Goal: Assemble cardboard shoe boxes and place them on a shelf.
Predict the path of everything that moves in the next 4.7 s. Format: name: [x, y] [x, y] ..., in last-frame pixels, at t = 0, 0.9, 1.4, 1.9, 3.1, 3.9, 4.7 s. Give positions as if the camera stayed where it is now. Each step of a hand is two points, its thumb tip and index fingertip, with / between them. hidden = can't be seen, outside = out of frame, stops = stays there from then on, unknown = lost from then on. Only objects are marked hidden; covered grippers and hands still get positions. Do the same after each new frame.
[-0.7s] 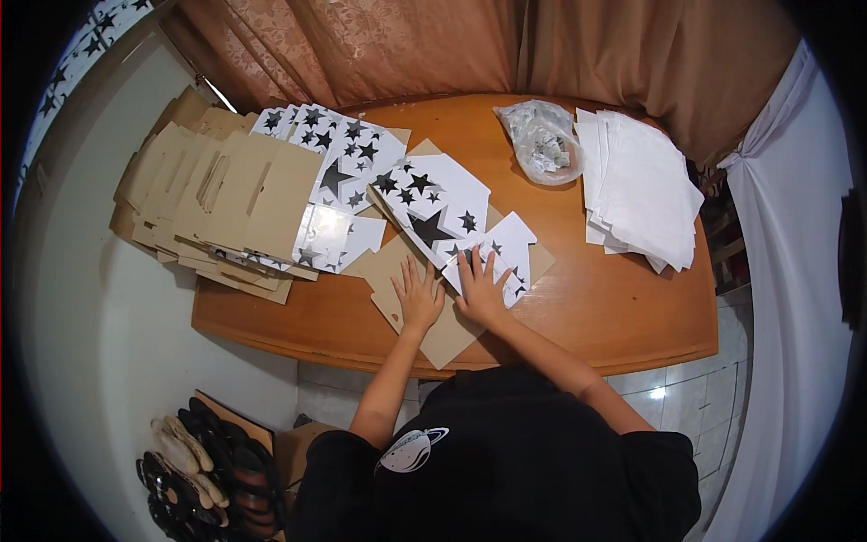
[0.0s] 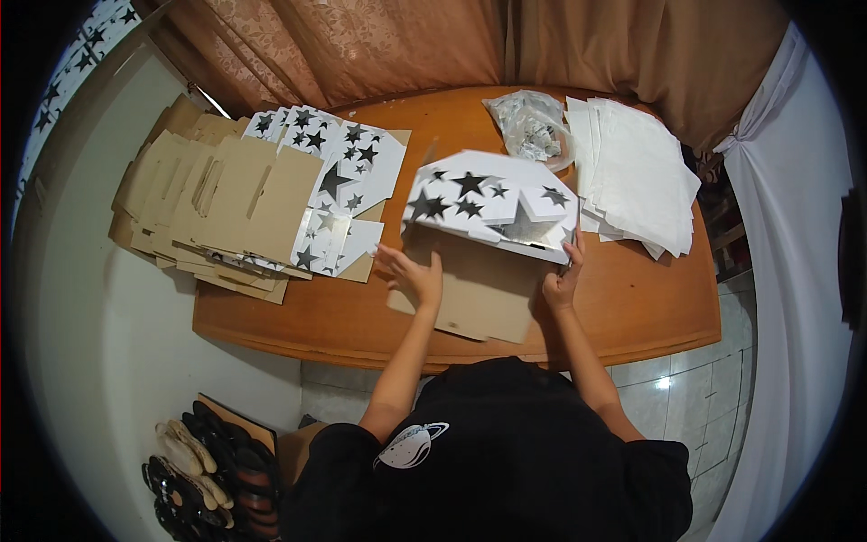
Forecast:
white star-patterned cardboard shoe box: [485, 237] [473, 237] [475, 234] [479, 234] [476, 221] [480, 251] [481, 255]
left hand: [435, 250]/[379, 248] [397, 255]/[384, 231] [417, 257]/[388, 232] [405, 262]/[390, 232] [403, 244]/[396, 222] [425, 305]/[397, 286] [437, 310]/[405, 276]
right hand: [555, 265]/[569, 240] [549, 256]/[549, 226] [543, 247]/[558, 224] [551, 264]/[557, 231] [552, 237]/[555, 223] [543, 301]/[556, 274] [544, 299]/[557, 262]

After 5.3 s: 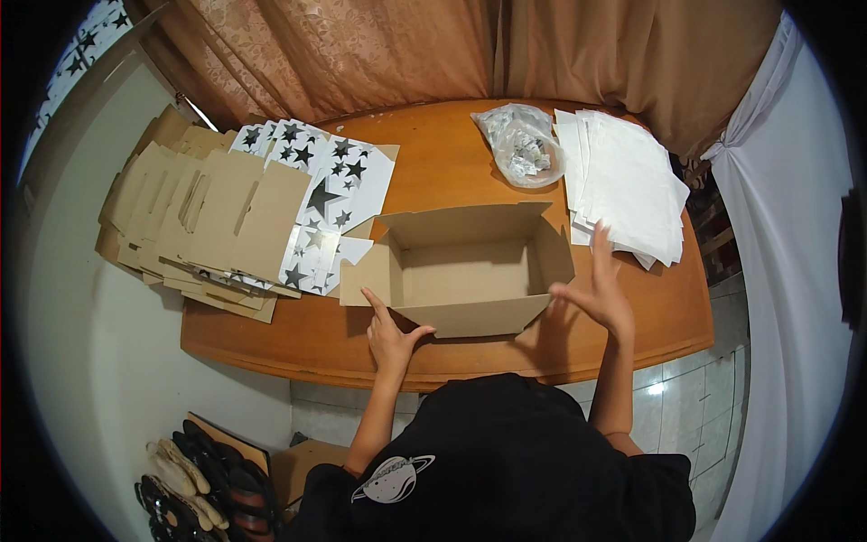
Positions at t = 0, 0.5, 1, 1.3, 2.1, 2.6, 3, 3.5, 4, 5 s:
left hand: [433, 329]/[363, 291] [433, 329]/[367, 290] [433, 337]/[423, 302] [438, 333]/[424, 308] [431, 295]/[421, 310] [428, 297]/[420, 298] [432, 299]/[426, 295] [486, 291]/[481, 263] [482, 290]/[480, 261] [409, 287]/[383, 270]
right hand: [551, 288]/[596, 226] [514, 247]/[515, 217] [516, 277]/[517, 254] [521, 276]/[517, 258] [551, 289]/[545, 274] [545, 294]/[538, 278] [557, 290]/[589, 262] [508, 310]/[519, 270] [510, 308]/[514, 272] [533, 277]/[552, 248]

